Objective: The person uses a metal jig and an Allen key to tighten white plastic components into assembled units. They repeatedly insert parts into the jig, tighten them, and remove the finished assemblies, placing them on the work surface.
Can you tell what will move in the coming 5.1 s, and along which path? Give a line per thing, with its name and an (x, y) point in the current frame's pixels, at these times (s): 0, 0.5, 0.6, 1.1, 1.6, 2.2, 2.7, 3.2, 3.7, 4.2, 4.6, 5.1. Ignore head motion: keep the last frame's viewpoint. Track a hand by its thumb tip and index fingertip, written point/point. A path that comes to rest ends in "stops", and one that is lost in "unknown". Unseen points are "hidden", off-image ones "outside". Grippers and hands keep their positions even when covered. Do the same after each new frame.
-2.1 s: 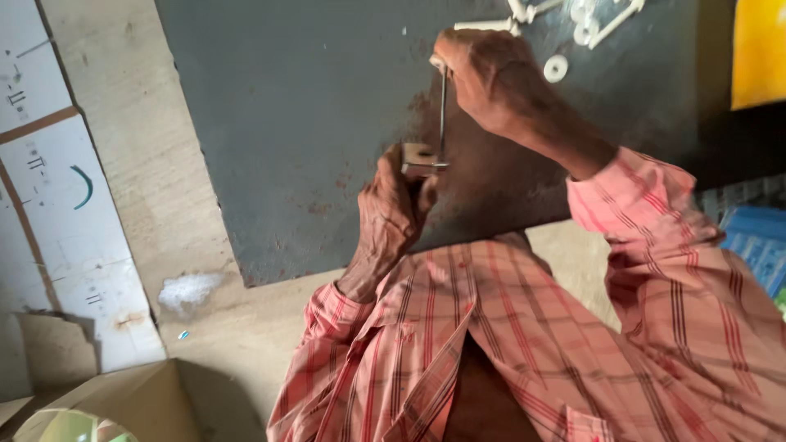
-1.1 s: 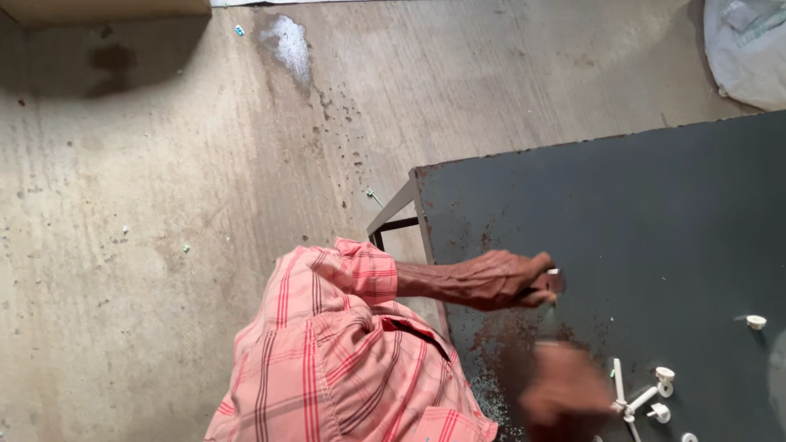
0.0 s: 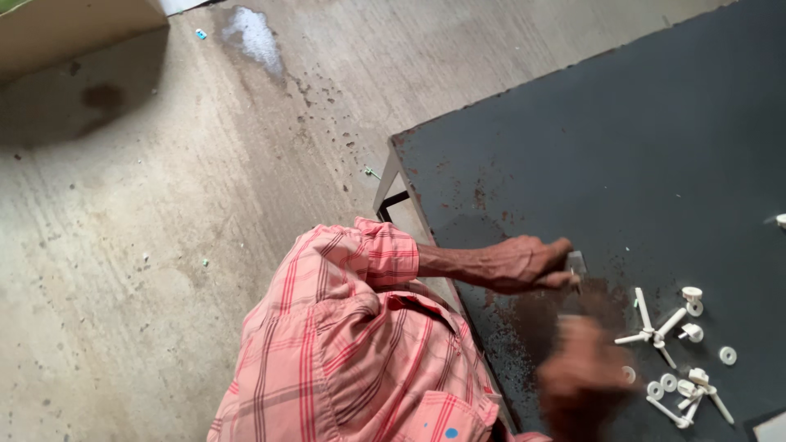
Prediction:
metal jig block: (574, 268) (539, 259) (543, 240) (536, 271) (540, 279) (519, 271) (501, 269) (492, 263) (476, 261) (480, 262) (481, 263) (504, 270)
Allen key: (565, 313) (556, 312) (495, 285) (576, 311) (562, 317) (567, 313) (553, 316) (534, 293) (522, 286) (523, 289) (524, 290) (525, 308)
white plastic nut with metal pin: hidden hidden (551, 255) (553, 274) (550, 294) (533, 279) (527, 259) (519, 249) (496, 256) (498, 258) (498, 258) (512, 275)
left hand: (572, 283)/(561, 266) (530, 271)/(518, 254) (546, 259)/(532, 247) (554, 269)/(551, 273) (546, 291)/(547, 266) (532, 278)/(527, 265) (527, 240)/(514, 274) (516, 231)/(511, 275) (501, 234)/(495, 273) (504, 240)/(494, 282) (505, 241)/(495, 283) (518, 266)/(500, 273)
right hand: (582, 315)/(578, 310) (514, 354)/(515, 346) (465, 339)/(466, 334) (613, 347)/(605, 348) (577, 326)/(550, 329) (576, 323)/(580, 322) (566, 331)/(568, 332) (542, 313)/(549, 308) (528, 303)/(532, 298) (532, 307)/(535, 301) (532, 308)/(536, 301) (539, 316)/(526, 319)

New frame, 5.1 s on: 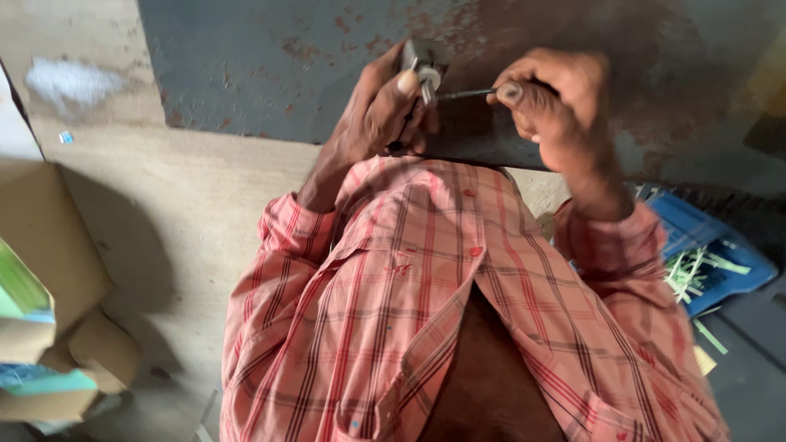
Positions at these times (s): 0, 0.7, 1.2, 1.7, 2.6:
metal jig block: (416, 88) outside (438, 21) (423, 4) (440, 31)
Allen key: (476, 93) (434, 59) (524, 8) (457, 79) (462, 91)
white plastic nut with metal pin: (429, 80) outside (461, 36) (451, 12) (465, 35)
left hand: (409, 85)/(428, 79) (438, 1)/outside (464, 35)/(440, 16) (449, 20)/outside (459, 38)/(436, 29)
right hand: (495, 87)/(493, 95) (433, 115)/(433, 98) outside (469, 100)/(477, 81) (491, 141)/(494, 136)

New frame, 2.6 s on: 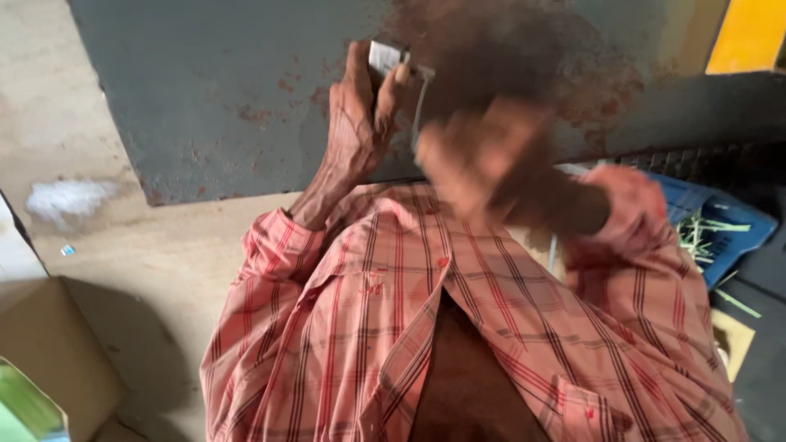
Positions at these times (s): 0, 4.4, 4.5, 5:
metal jig block: (387, 64) (402, 115) (407, 126) (430, 131)
Allen key: (419, 113) (480, 128) stops
white plastic nut with metal pin: hidden hidden (527, 56) (451, 108)
left hand: (403, 67)/(384, 63) (394, 103)/(399, 92) (397, 108)/(407, 100) (422, 108)/(442, 102)
right hand: (453, 154)/(456, 149) (586, 16)/(576, 2) (536, 73)/(525, 54) (447, 122)/(464, 90)

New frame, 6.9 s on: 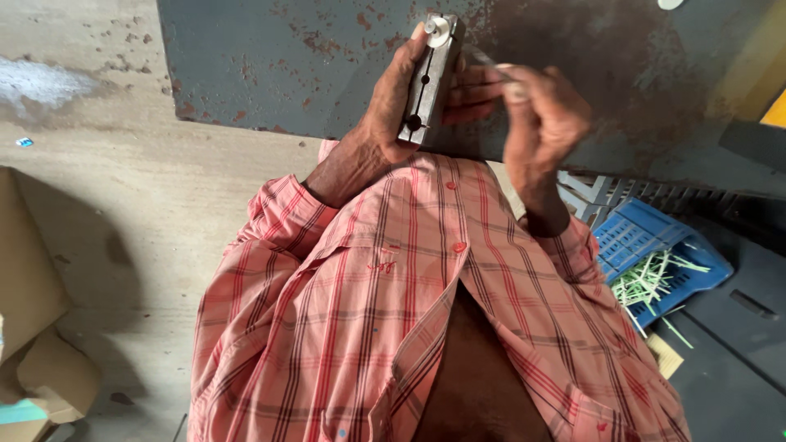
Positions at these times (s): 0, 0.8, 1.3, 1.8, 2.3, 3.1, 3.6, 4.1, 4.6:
metal jig block: (429, 81) (428, 80) (438, 83) (441, 74) (441, 56) outside outside outside outside
Allen key: (494, 66) (462, 54) (465, 60) (464, 84) (486, 83) (511, 27) (521, 31) (432, 53) hidden
white plastic nut with metal pin: (436, 31) (433, 29) (440, 34) (445, 56) (447, 74) hidden hidden outside (494, 7)
left hand: (413, 29)/(464, 68) (410, 33)/(456, 64) (420, 35)/(457, 58) (437, 56)/(445, 52) (442, 75)/(418, 36) outside outside outside outside
right hand: (518, 82)/(510, 68) (468, 69)/(472, 58) (472, 73)/(475, 68) (470, 97)/(459, 106) (509, 82)/(519, 71) (531, 77)/(536, 76) (525, 83)/(527, 57) (412, 112)/(431, 117) (450, 56)/(457, 60)

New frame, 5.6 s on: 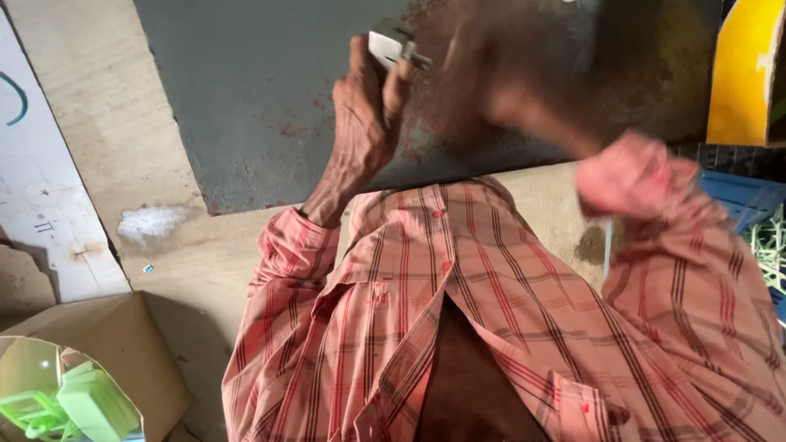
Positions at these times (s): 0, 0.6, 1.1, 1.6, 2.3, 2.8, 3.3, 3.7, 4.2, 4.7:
metal jig block: (388, 52) (388, 60) (360, 58) (374, 50) (365, 60) (365, 66) (398, 74) (379, 77) (386, 88) (413, 86)
Allen key: hidden (406, 104) (396, 124) (416, 111) (415, 118) (414, 123) (437, 63) (464, 115) (466, 77) (494, 87)
white plastic nut with metal pin: (410, 53) (412, 64) (393, 55) (400, 55) (403, 58) (400, 67) (421, 85) (408, 65) (423, 87) (442, 99)
left hand: (399, 69)/(380, 60) (405, 72)/(385, 65) (385, 64)/(367, 49) (391, 62)/(379, 54) (391, 69)/(392, 72) (388, 74)/(380, 57) (411, 89)/(391, 74) (390, 87)/(390, 78) (412, 97)/(394, 82) (434, 109)/(401, 81)
right hand: (435, 97)/(436, 96) (431, 111)/(432, 112) (428, 145)/(430, 147) (435, 144)/(437, 149) (482, 102)/(483, 111) (437, 164)/(435, 168) (502, 59)/(508, 66) (479, 117)/(482, 123) (485, 90)/(485, 87) (455, 92)/(447, 121)

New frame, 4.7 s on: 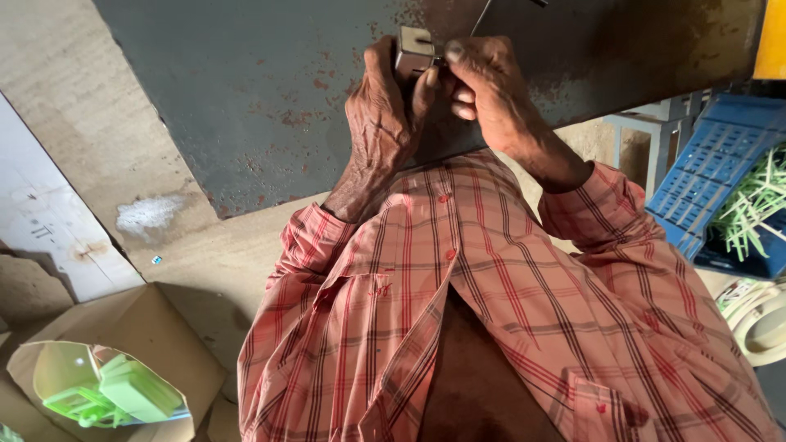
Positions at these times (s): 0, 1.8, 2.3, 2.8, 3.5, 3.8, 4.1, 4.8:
metal jig block: (415, 55) (394, 56) (367, 91) stops
right hand: (456, 51)/(445, 84) outside outside/(543, 3) outside outside outside (553, 5)/outside outside

